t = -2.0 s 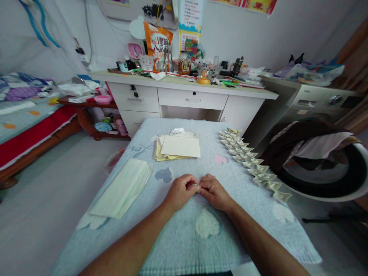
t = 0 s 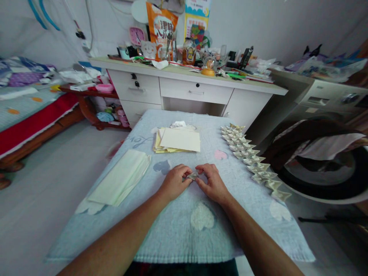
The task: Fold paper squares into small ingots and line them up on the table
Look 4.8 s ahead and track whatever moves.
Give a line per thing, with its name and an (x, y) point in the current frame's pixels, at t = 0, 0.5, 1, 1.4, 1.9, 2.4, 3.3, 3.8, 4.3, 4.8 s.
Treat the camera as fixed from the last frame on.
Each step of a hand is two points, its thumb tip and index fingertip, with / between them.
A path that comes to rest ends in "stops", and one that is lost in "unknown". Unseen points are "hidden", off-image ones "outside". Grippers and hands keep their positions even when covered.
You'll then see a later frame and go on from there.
left hand: (191, 179)/(193, 177) (191, 178)/(193, 179) (186, 173)/(188, 175) (185, 165)/(181, 167) (189, 166)/(184, 169) (195, 177)/(192, 174) (193, 176)/(192, 178) (193, 175)/(191, 177) (194, 177)/(192, 179) (189, 170)/(188, 174)
right hand: (197, 179)/(195, 170) (195, 179)/(194, 178) (201, 174)/(200, 176) (203, 167)/(204, 171) (195, 177)/(195, 172) (196, 176)/(196, 177) (197, 176)/(198, 180) (199, 174)/(201, 179) (197, 175)/(197, 180) (198, 174)/(198, 178)

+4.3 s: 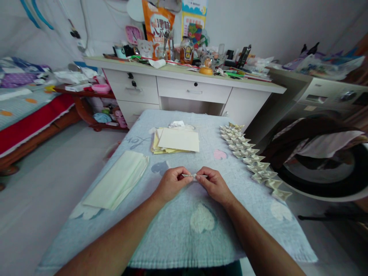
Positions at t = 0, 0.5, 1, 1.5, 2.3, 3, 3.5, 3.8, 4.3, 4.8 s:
left hand: (193, 177)/(191, 180) (188, 171)/(187, 175) (192, 176)/(191, 180) (189, 174)/(189, 170) (192, 180)/(193, 172) (193, 176)/(196, 173) (191, 177)/(197, 175) (191, 176)/(197, 174) (193, 178)/(198, 176) (194, 178)/(196, 175)
right hand: (197, 176)/(197, 180) (197, 175)/(197, 179) (193, 177)/(192, 181) (197, 174)/(198, 180) (195, 178)/(198, 177) (195, 177)/(197, 175) (194, 181)/(197, 176) (195, 179)/(197, 176) (197, 175)/(197, 175) (198, 173)/(202, 175)

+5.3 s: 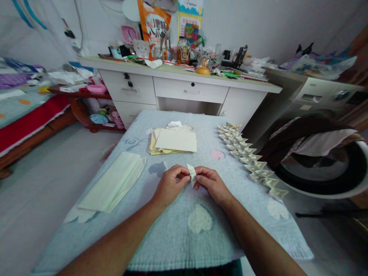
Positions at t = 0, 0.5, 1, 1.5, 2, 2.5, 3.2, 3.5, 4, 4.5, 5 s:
right hand: (195, 177)/(193, 178) (196, 178)/(194, 181) (196, 180)/(194, 181) (196, 177)/(195, 180) (194, 180)/(195, 175) (196, 176)/(194, 176) (201, 176)/(198, 173) (200, 176)/(198, 174) (200, 173)/(200, 167) (196, 178)/(198, 169) (194, 177)/(196, 162)

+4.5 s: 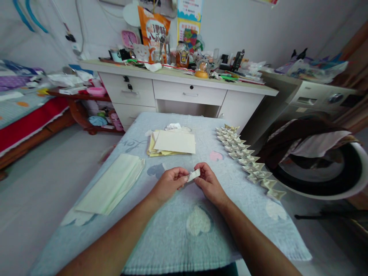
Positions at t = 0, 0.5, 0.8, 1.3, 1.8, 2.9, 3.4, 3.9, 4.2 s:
folded paper ingot: (194, 176) (194, 174) (193, 175) (194, 175) (193, 178) (206, 180) (240, 162) stops
left hand: (189, 177)/(190, 176) (190, 180)/(191, 177) (192, 181)/(191, 179) (191, 181)/(191, 180) (185, 181)/(190, 183) (191, 188)/(198, 172) (189, 186)/(195, 170) (189, 188)/(195, 172) (188, 186)/(194, 174)
right hand: (195, 179)/(196, 171) (193, 178)/(195, 164) (195, 178)/(195, 167) (196, 178)/(196, 166) (200, 179)/(195, 167) (215, 179)/(211, 183) (243, 161)/(240, 164) (245, 162)/(242, 165) (237, 160)/(235, 162)

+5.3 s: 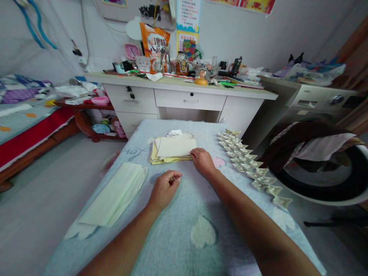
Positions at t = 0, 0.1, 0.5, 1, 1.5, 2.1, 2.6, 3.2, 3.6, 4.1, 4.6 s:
paper sheet with handwriting: hidden hidden (163, 154) (163, 154) (161, 155) (162, 155) (165, 151) (187, 179) (192, 185) (192, 183) (193, 182)
left hand: (180, 179)/(182, 177) (179, 179)/(183, 177) (179, 179)/(182, 177) (161, 169)/(157, 160) (161, 167)/(156, 158) (163, 167)/(160, 156) (166, 168)/(159, 156) (181, 185)/(183, 181) (182, 191)/(186, 187) (184, 192)/(187, 190) (184, 190)/(183, 181)
right hand: (192, 154)/(190, 156) (192, 153)/(190, 154) (192, 151)/(189, 151) (166, 159)/(165, 157) (164, 157)/(165, 158) (168, 154)/(167, 155) (173, 147)/(175, 147) (206, 186)/(203, 180) (206, 188)/(198, 187) (203, 190)/(199, 190) (202, 184)/(202, 178)

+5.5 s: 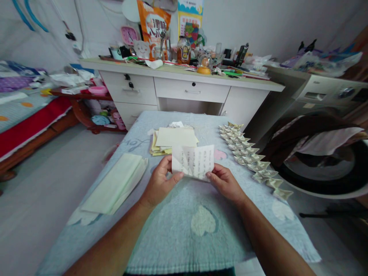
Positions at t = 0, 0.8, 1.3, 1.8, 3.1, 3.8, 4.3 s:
paper sheet with handwriting: (193, 163) (191, 176) (189, 180) (192, 175) (192, 179) (192, 179) (195, 181)
left hand: (183, 173)/(180, 160) (183, 170)/(182, 162) (181, 179)/(183, 166) (177, 201)/(191, 183) (184, 176)/(178, 165) (183, 177)/(183, 162) (188, 175)/(187, 164)
right hand: (207, 174)/(204, 175) (208, 176)/(204, 170) (202, 189)/(194, 181) (206, 181)/(200, 182) (203, 182)/(206, 161) (200, 181)/(198, 162) (201, 174)/(207, 153)

